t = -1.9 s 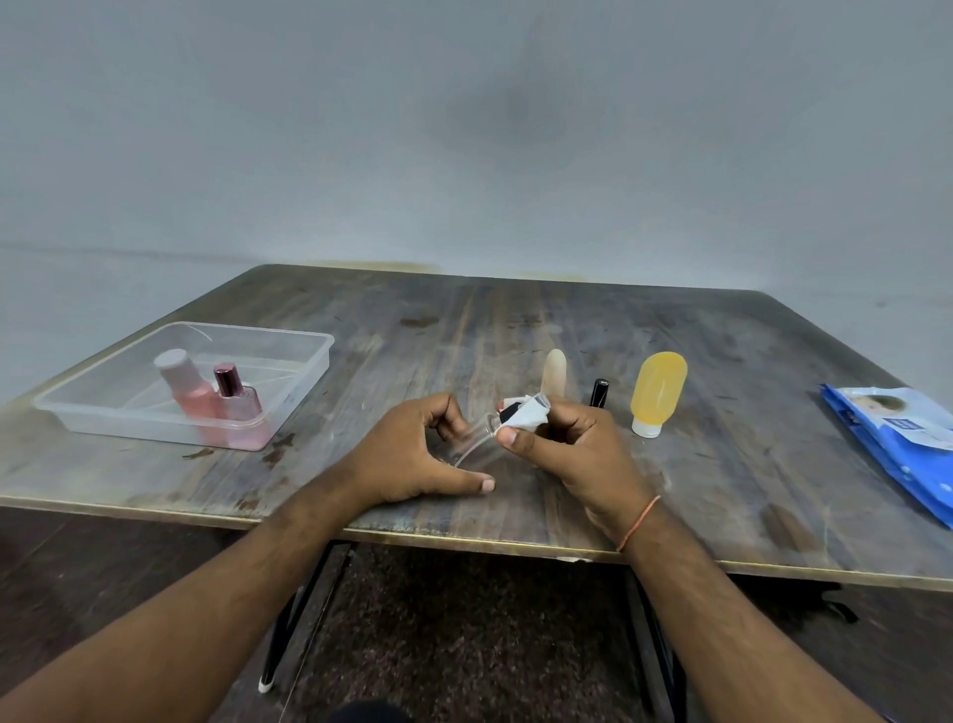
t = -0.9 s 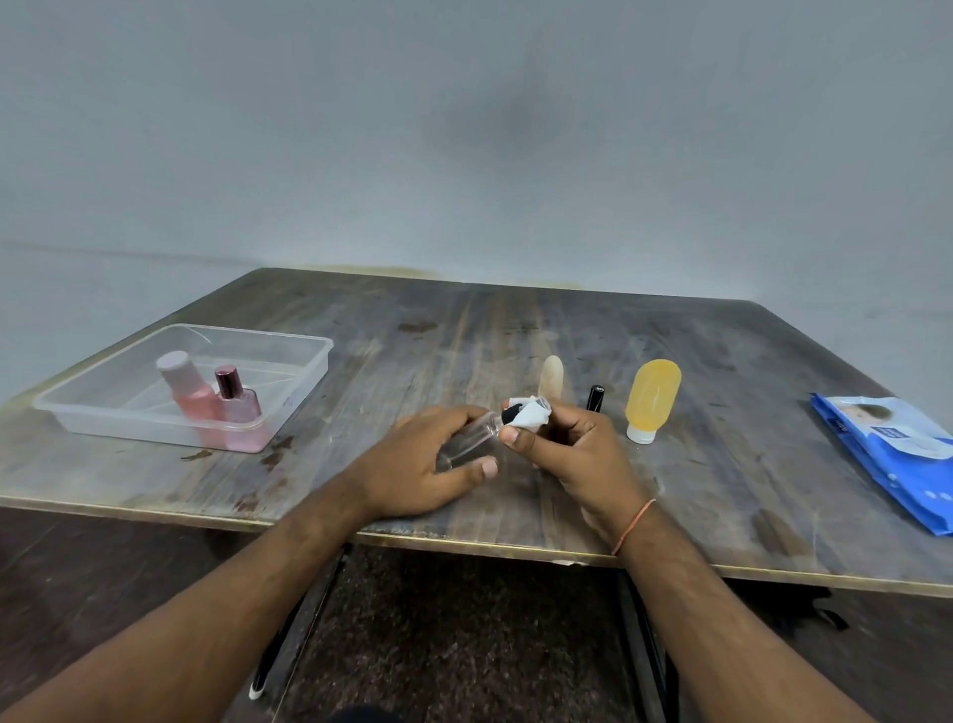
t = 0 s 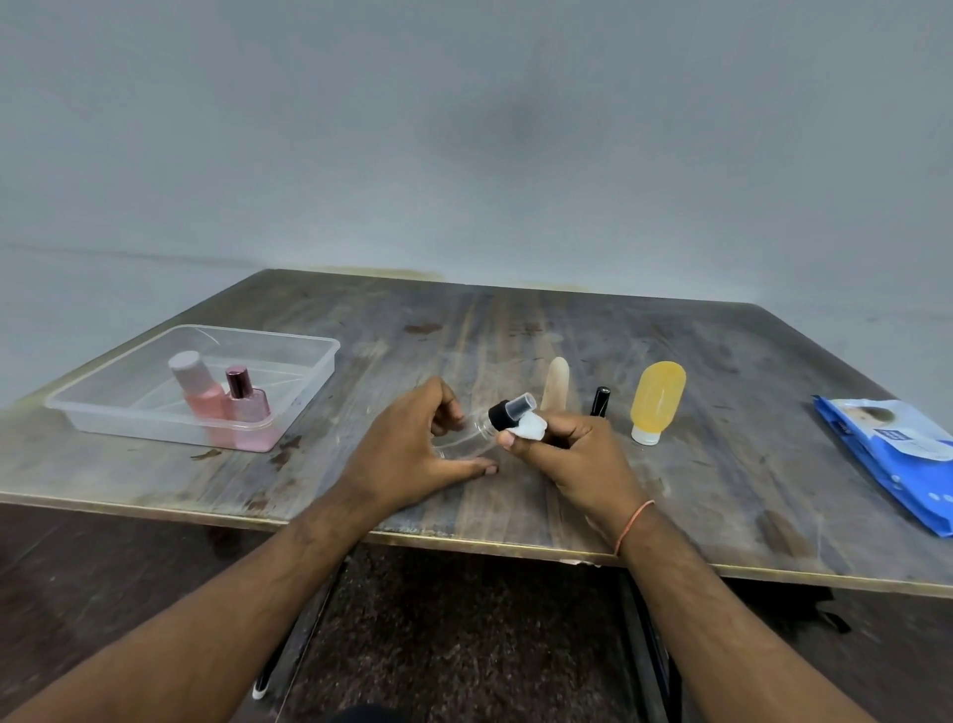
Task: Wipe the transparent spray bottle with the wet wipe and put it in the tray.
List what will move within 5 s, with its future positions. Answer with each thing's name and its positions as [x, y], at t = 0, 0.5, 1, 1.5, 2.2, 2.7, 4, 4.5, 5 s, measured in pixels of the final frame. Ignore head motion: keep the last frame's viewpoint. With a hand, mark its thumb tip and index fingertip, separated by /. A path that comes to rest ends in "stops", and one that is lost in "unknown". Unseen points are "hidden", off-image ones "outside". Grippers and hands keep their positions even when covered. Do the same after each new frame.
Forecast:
white wet wipe: [529, 426] [541, 397] [533, 404] [540, 395] [526, 403] [518, 411] [521, 406] [523, 402] [545, 389]
left hand: [497, 469]/[458, 419] [483, 433]/[487, 429] [484, 431]/[497, 437] [488, 443]/[494, 447] [480, 453]/[458, 409] [489, 445]/[481, 405] [476, 441]/[468, 385] [473, 437]/[468, 381] [481, 437]/[471, 383]
right hand: [503, 437]/[514, 453] [540, 409]/[529, 390] [535, 408]/[534, 395] [543, 400]/[545, 389] [530, 411]/[529, 397] [519, 416]/[520, 407] [528, 415]/[525, 401] [530, 410]/[526, 396] [547, 400]/[537, 389]

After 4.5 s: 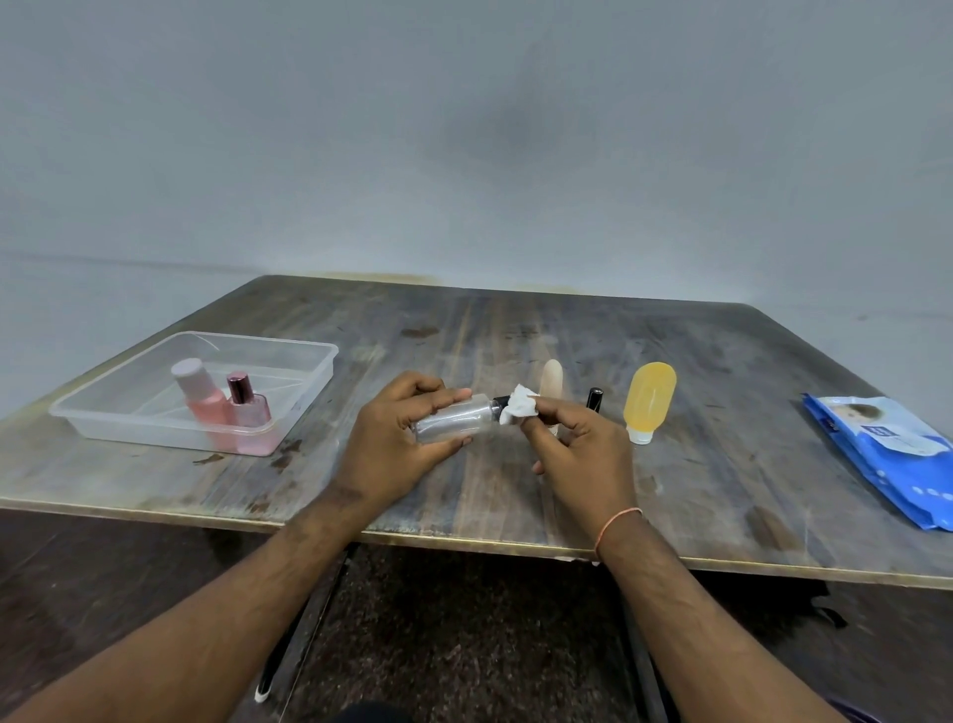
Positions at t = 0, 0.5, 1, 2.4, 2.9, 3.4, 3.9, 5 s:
transparent spray bottle: [469, 414] [471, 413] [469, 412] [487, 415] [477, 389] [493, 409] [487, 402] [496, 406]
white wet wipe: [518, 404] [540, 391] [537, 390] [525, 415] [494, 433] [510, 420] [500, 421] [511, 424]
left hand: [469, 439]/[464, 384] [478, 439]/[467, 386] [471, 413]/[466, 401] [464, 403]/[461, 461] [446, 391]/[477, 420] [485, 452]/[485, 429] [480, 440]/[491, 400] [459, 416]/[486, 396]
right hand: [525, 411]/[521, 398] [541, 402]/[532, 391] [536, 406]/[525, 400] [520, 425]/[507, 426] [494, 445]/[489, 431] [517, 423]/[511, 396] [497, 440]/[489, 416] [509, 429]/[504, 410]

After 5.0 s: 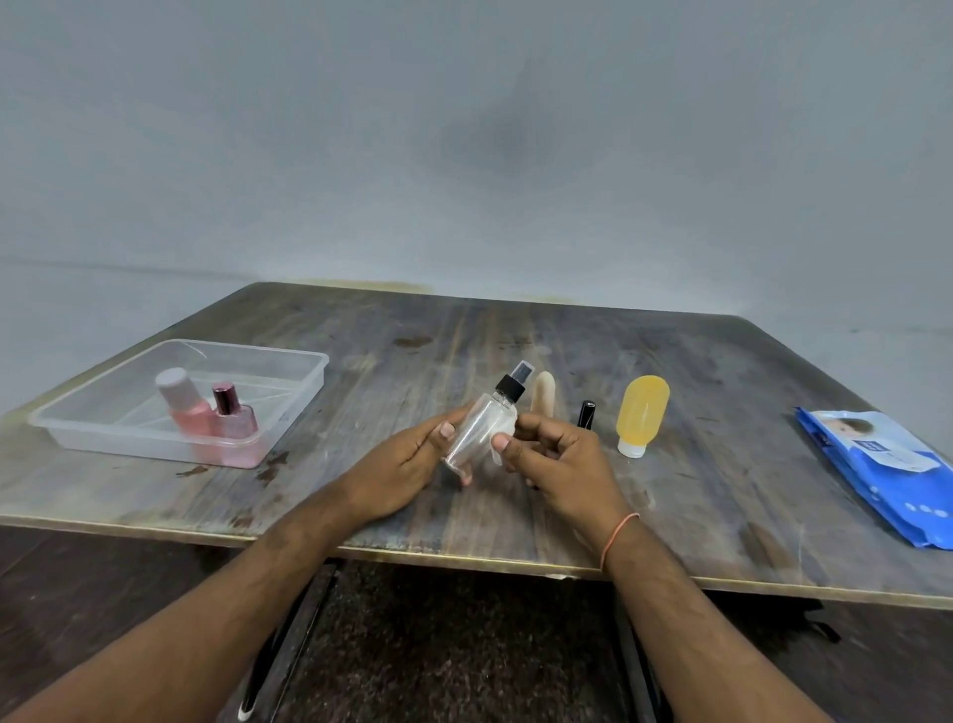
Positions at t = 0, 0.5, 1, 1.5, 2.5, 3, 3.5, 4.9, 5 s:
transparent spray bottle: [487, 419] [491, 426] [494, 426] [494, 430] [490, 421] [490, 413] [491, 436] [431, 389] [434, 390]
white wet wipe: [502, 437] [501, 437] [495, 439] [494, 443] [500, 444] [500, 445] [493, 447] [484, 477] [484, 477]
left hand: [449, 428]/[478, 408] [465, 436]/[483, 405] [476, 454]/[476, 422] [466, 472]/[461, 450] [487, 491]/[491, 443] [476, 462]/[489, 443] [480, 499]/[482, 436] [448, 433]/[440, 391] [451, 434]/[445, 389]
right hand: [500, 443]/[495, 422] [502, 446]/[499, 420] [487, 458]/[484, 433] [486, 463]/[483, 439] [489, 450]/[486, 434] [496, 444]/[490, 433] [477, 472]/[485, 445] [495, 439]/[480, 458] [500, 434]/[490, 450]

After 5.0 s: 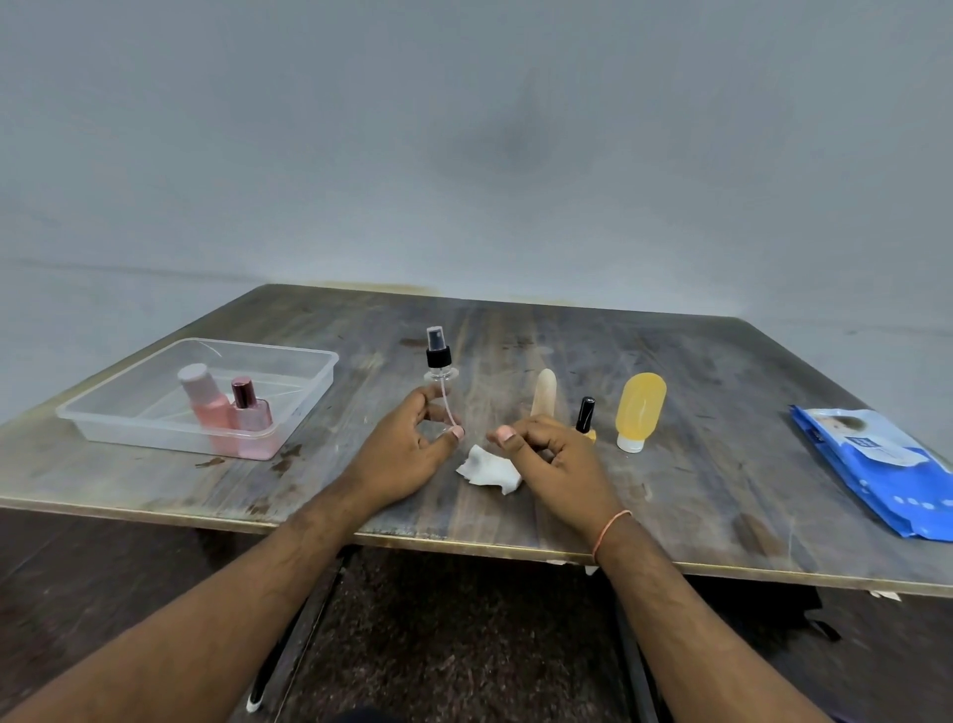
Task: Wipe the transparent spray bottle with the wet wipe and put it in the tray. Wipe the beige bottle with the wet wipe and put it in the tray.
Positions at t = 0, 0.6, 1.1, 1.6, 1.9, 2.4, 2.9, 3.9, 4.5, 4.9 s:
transparent spray bottle: [441, 386] [492, 404] [334, 317] [160, 299] [167, 340] [181, 380] [179, 388] [171, 383] stops
white wet wipe: [488, 470] [488, 470] [488, 470] [488, 470] [488, 470] [488, 470] [488, 470] [488, 470] [498, 467] [527, 468]
left hand: [456, 428]/[451, 386] [483, 432]/[482, 388] [327, 350]/[337, 270] [173, 319]/[169, 283] [173, 351]/[169, 321] [180, 387]/[184, 368] [175, 395]/[183, 363] [371, 362]/[388, 301] [481, 472]/[488, 452] [499, 452]/[498, 420]
right hand: [503, 427]/[494, 443] [502, 428]/[504, 401] [339, 328]/[354, 298] [165, 297]/[171, 277] [170, 305]/[178, 323] [176, 311]/[196, 361] [186, 312]/[204, 367] [389, 358]/[390, 322] [501, 489]/[505, 467] [554, 455]/[540, 450]

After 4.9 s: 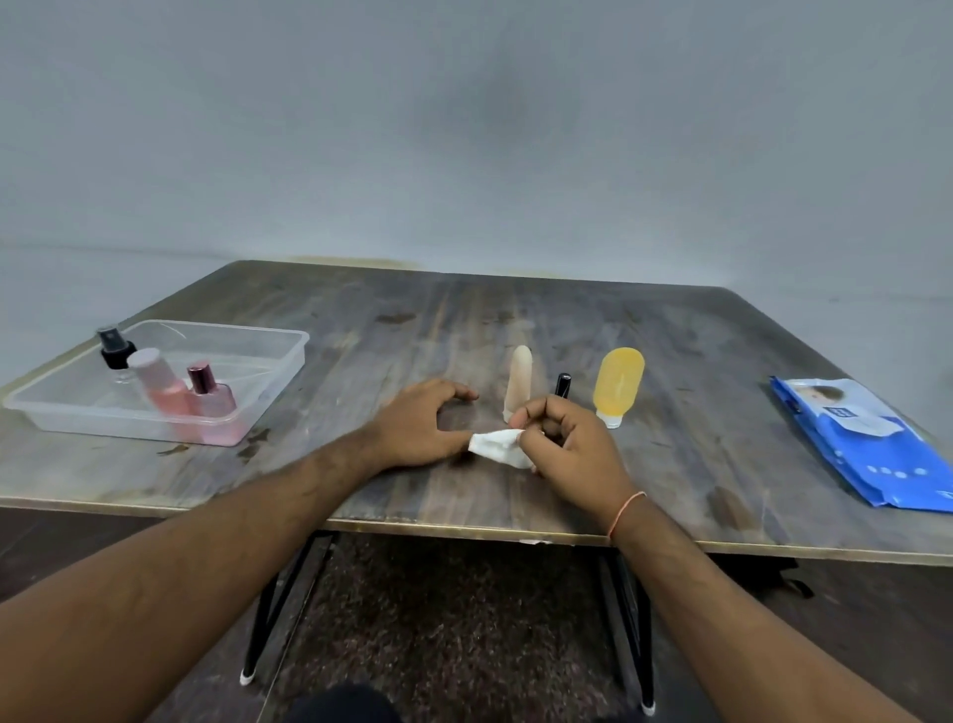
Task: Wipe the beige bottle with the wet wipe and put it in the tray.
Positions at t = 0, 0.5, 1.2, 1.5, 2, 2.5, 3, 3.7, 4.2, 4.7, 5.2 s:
white wet wipe: [502, 447] [506, 431] [516, 438] [517, 437] [509, 420] [491, 386] [521, 385] [485, 382] [488, 381] [480, 390] [492, 382]
beige bottle: [518, 380] [518, 380] [560, 378] [547, 372] [432, 343] [460, 358] [467, 375] [465, 400] [468, 399] [466, 407] [474, 404]
left hand: [474, 431]/[474, 398] [501, 424]/[507, 403] [543, 414]/[547, 405] [531, 388]/[519, 400] [402, 362]/[421, 374] [448, 391]/[452, 381] [449, 403]/[457, 401] [456, 417]/[467, 407] [457, 419]/[461, 413] stops
right hand: [528, 434]/[514, 430] [520, 416]/[515, 410] [528, 423]/[523, 426] [528, 423]/[525, 426] [515, 421]/[530, 422] [500, 390]/[506, 378] [531, 384]/[535, 373] [490, 406]/[485, 391] [495, 401]/[496, 388] [487, 406]/[482, 393] [507, 397]/[501, 383]

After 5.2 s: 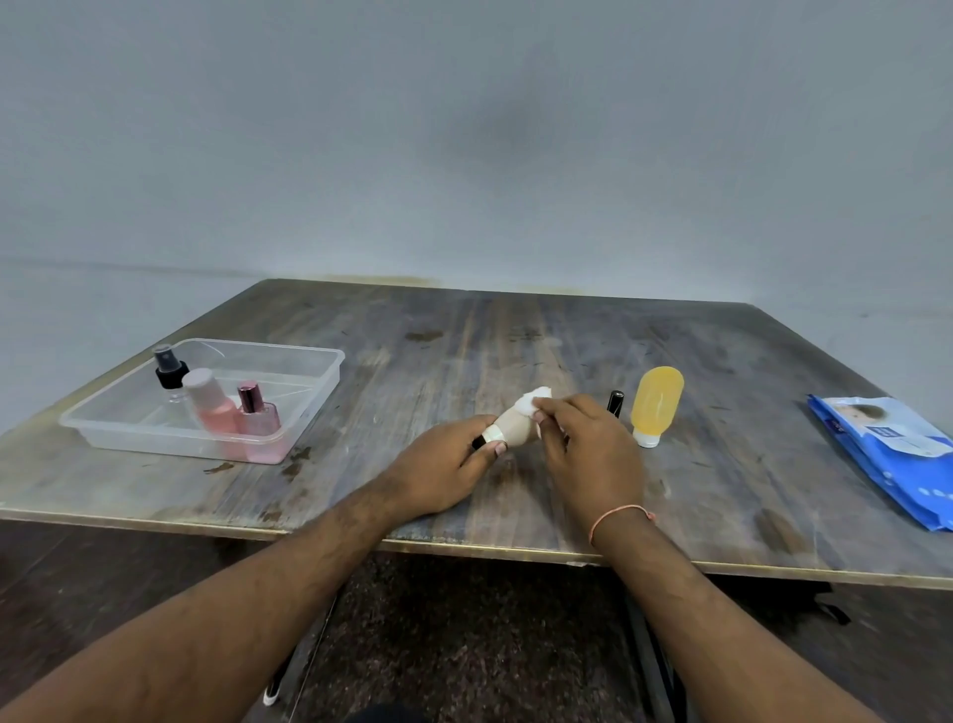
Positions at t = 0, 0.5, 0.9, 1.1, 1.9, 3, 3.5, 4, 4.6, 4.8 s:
white wet wipe: [533, 401] [501, 417] [534, 397] [549, 392] [511, 398] [512, 413] [555, 402] [508, 421] [549, 393] [547, 392]
beige bottle: [514, 423] [520, 407] [513, 415] [518, 413] [505, 395] [515, 397] [526, 421] [530, 412] [521, 412] [511, 399]
left hand: [500, 444]/[506, 434] [497, 437]/[507, 426] [498, 435]/[505, 427] [496, 432]/[507, 427] [471, 403]/[496, 416] [491, 427]/[508, 430] [513, 451]/[524, 423] [512, 442]/[524, 415] [505, 439]/[518, 406] [487, 426]/[495, 380]
right hand: [546, 416]/[539, 402] [518, 440]/[501, 417] [549, 418]/[542, 396] [561, 409]/[561, 386] [533, 422]/[515, 398] [518, 430]/[511, 408] [565, 401]/[560, 391] [512, 441]/[499, 425] [555, 404]/[553, 387] [556, 401]/[553, 383]

